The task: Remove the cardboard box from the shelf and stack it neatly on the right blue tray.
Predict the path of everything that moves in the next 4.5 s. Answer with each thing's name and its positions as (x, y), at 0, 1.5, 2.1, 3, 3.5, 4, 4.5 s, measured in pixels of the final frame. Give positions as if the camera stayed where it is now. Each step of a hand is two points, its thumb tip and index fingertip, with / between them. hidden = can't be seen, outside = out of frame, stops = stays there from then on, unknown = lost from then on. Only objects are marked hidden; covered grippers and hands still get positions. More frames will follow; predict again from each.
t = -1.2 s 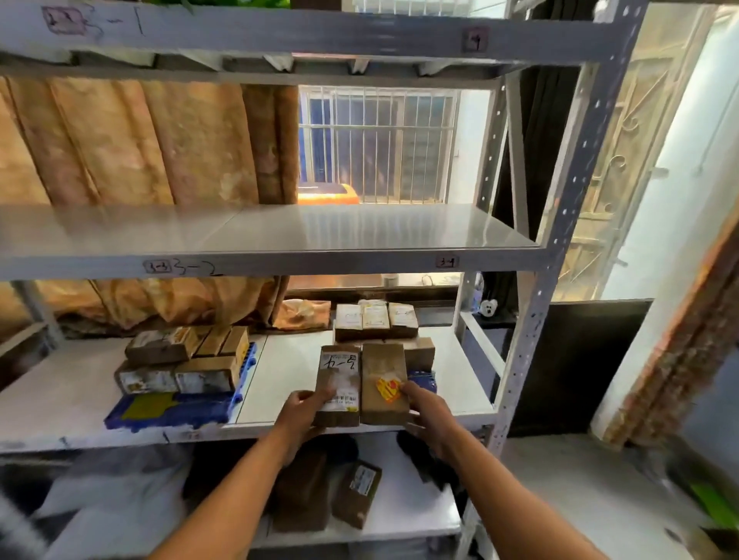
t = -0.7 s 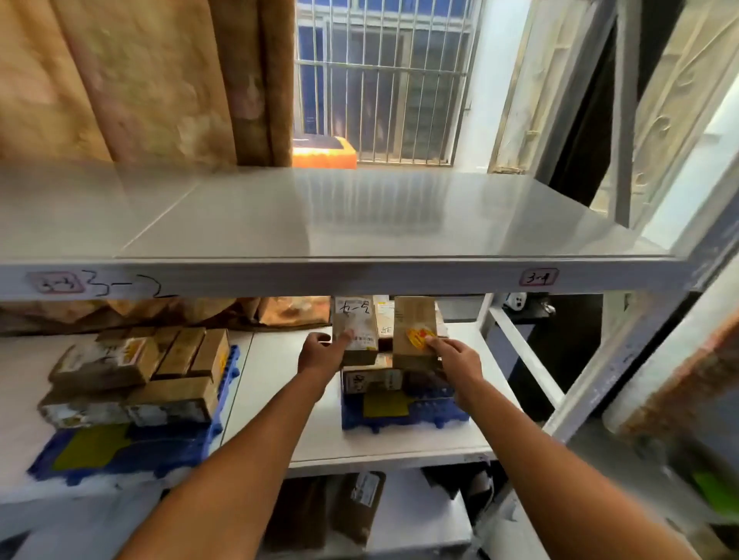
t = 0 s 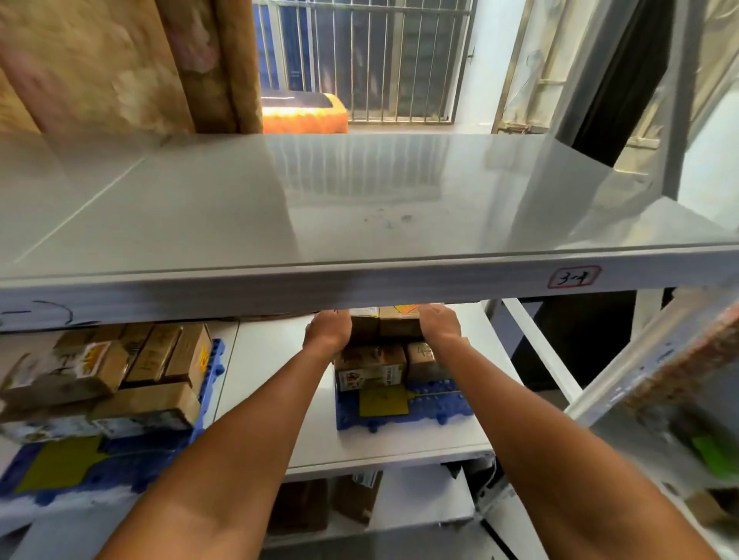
left hand: (339, 302)/(337, 311) outside (322, 349)/(322, 355) (328, 327)/(336, 328) (324, 330)/(328, 334) (333, 391)/(339, 390) (328, 395)/(328, 387)
right hand: (424, 307)/(419, 313) outside/(287, 532) (463, 362)/(469, 357) (438, 314)/(453, 307) (444, 305)/(442, 323) (472, 370)/(462, 373) (465, 377)/(458, 373)

